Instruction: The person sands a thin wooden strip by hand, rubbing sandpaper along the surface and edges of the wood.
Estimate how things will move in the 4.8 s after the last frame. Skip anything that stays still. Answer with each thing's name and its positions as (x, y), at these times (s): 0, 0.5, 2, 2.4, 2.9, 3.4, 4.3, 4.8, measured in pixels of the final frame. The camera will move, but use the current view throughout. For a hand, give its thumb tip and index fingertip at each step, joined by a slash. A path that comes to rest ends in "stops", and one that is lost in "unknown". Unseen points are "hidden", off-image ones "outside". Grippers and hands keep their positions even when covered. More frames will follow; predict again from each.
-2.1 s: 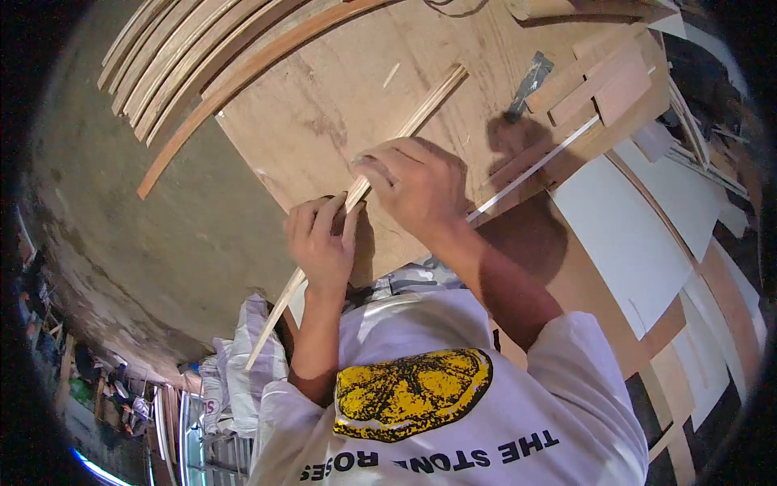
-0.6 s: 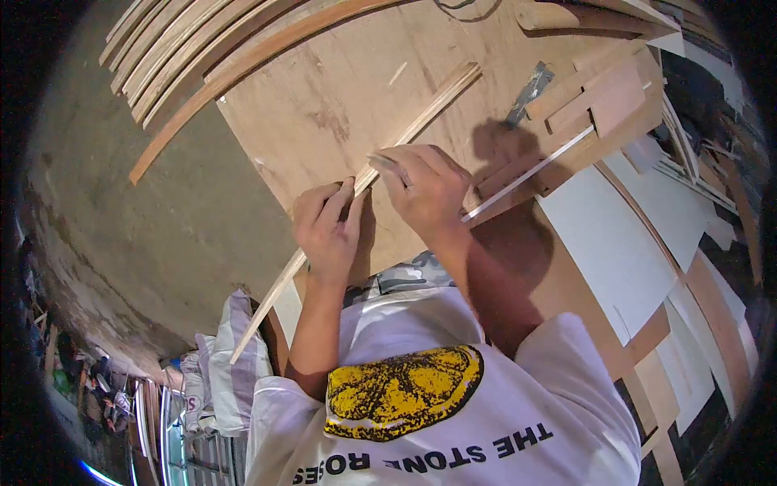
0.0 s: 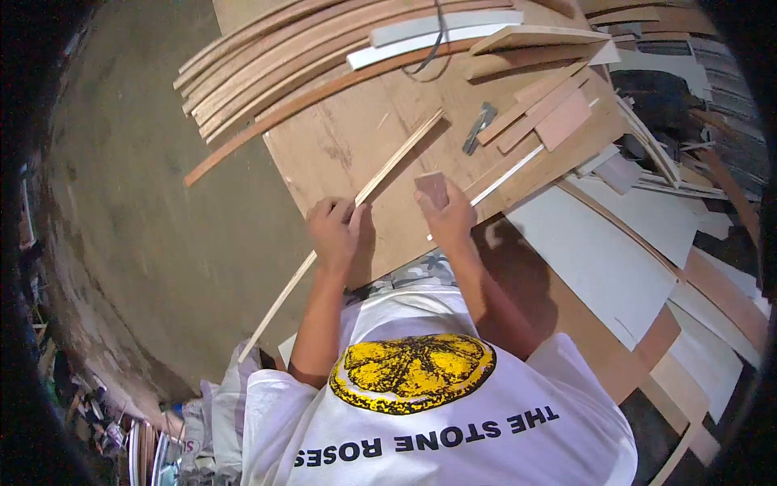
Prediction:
thin light wooden strip: (342, 220) (368, 205) (360, 182) (358, 180) (360, 178) (363, 178) (374, 187) (373, 188)
folded brown sandpaper: (432, 188) (472, 181) (408, 132) (412, 122) (438, 103) (437, 102) (451, 122) (461, 118)
left hand: (362, 209)/(352, 202) (401, 180)/(395, 166) (386, 161)/(384, 142) (389, 161)/(384, 143) (390, 160)/(383, 142) (392, 160)/(385, 142) (397, 170)/(402, 155) (399, 173)/(402, 158)
right hand: (418, 194)/(433, 182) (458, 184)/(474, 172) (404, 131)/(405, 121) (410, 124)/(408, 115) (429, 101)/(435, 98) (429, 104)/(438, 97) (437, 123)/(446, 116) (452, 115)/(456, 114)

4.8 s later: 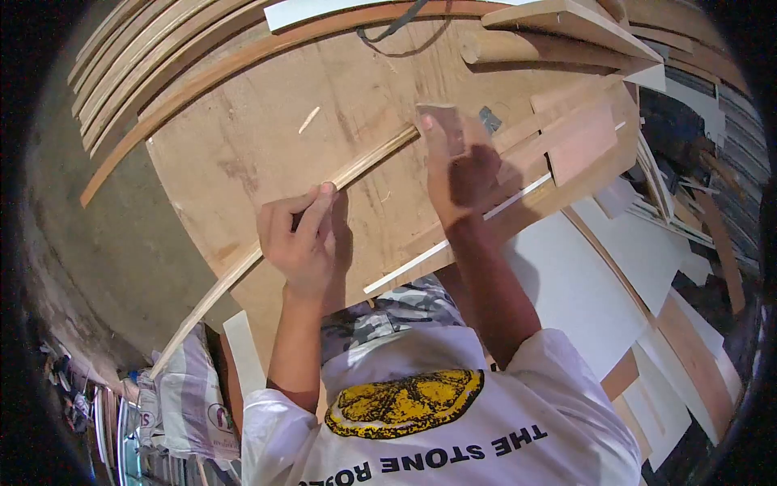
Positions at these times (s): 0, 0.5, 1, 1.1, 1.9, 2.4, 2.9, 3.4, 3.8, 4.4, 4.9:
thin light wooden strip: (284, 231) (288, 228) (283, 230) (283, 231) (294, 236) (295, 235) (295, 235) (290, 240) (286, 245) (294, 240) (312, 352)
folded brown sandpaper: (443, 125) (417, 138) (428, 137) (433, 136) (401, 177) (425, 158) (409, 156) (418, 155) (418, 154) (427, 170) (585, 344)
left hand: (329, 204)/(332, 187) (332, 192)/(329, 173) (336, 192)/(331, 175) (337, 194)/(329, 177) (344, 208)/(344, 192) (345, 210)/(345, 190) (347, 209)/(344, 194) (335, 214)/(336, 197) (334, 217)/(329, 200) (291, 251)/(283, 237) (299, 355)/(298, 371)
right hand: (430, 119)/(438, 116) (403, 132)/(410, 129) (410, 137)/(409, 124) (424, 139)/(435, 129) (392, 168)/(398, 157) (412, 160)/(418, 149) (397, 152)/(403, 148) (402, 146)/(405, 139) (399, 155)/(404, 143) (410, 171)/(432, 154) (563, 363)/(592, 306)

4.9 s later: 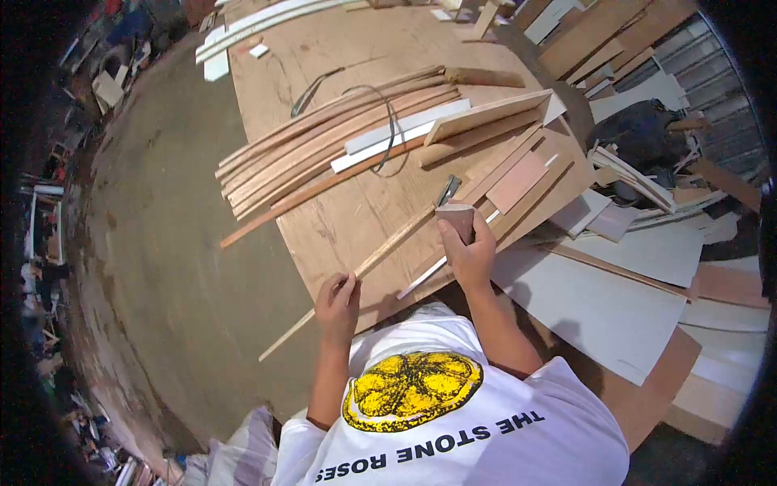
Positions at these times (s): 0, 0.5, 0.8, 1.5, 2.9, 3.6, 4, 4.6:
thin light wooden strip: (361, 271) (360, 254) (404, 211) (492, 212) (487, 209) (476, 216) (474, 225) (483, 229)
folded brown sandpaper: (456, 221) (517, 211) (584, 178) (570, 178) (560, 158) (552, 170) (551, 163) (559, 175)
left hand: (355, 283)/(354, 275) (346, 266)/(350, 260) (394, 220)/(397, 228) (535, 196)/(552, 158) (547, 179)/(536, 163) (538, 184)/(527, 164) (537, 195)/(529, 175) (545, 198)/(536, 178)
right hand: (439, 222)/(450, 207) (487, 223)/(502, 188) (549, 196)/(574, 155) (550, 195)/(557, 163) (556, 163)/(549, 157) (545, 174)/(538, 167) (545, 167)/(540, 159) (551, 180)/(545, 171)

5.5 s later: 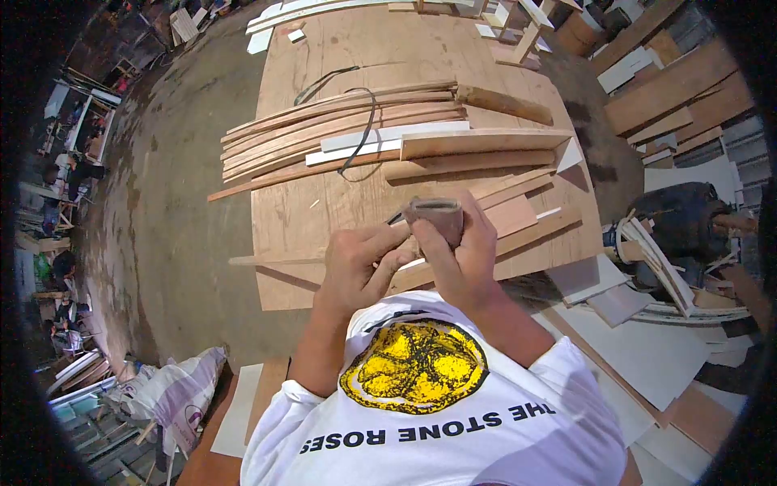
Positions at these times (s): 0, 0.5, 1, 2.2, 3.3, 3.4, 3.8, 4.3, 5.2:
thin light wooden strip: (306, 259) (306, 261) (314, 264) (334, 264) (386, 255) (386, 257) (362, 254) (337, 260) (340, 266)
folded brown sandpaper: (436, 221) (441, 248) (447, 250) (469, 243) (522, 224) (515, 216) (500, 239) (483, 274) (493, 285)
left hand: (409, 254)/(412, 230) (407, 248)/(410, 226) (418, 267)/(419, 250) (433, 251)/(435, 236) (488, 246)/(484, 223) (490, 251)/(487, 230) (469, 266)/(468, 243) (448, 272)/(446, 249) (453, 290)/(462, 261)
right hand: (413, 229)/(421, 212) (419, 252)/(425, 233) (428, 253)/(432, 234) (443, 243)/(452, 223) (501, 230)/(501, 215) (498, 223)/(500, 206) (480, 245)/(485, 229) (462, 273)/(468, 260) (460, 282)/(471, 266)

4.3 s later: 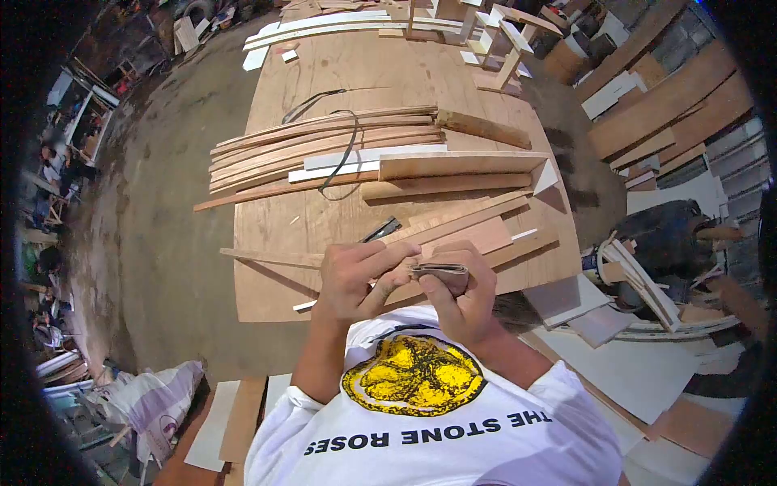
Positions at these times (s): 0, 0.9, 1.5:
left hand: (409, 275)/(408, 255) (412, 292)/(422, 265) (398, 288)/(407, 252)

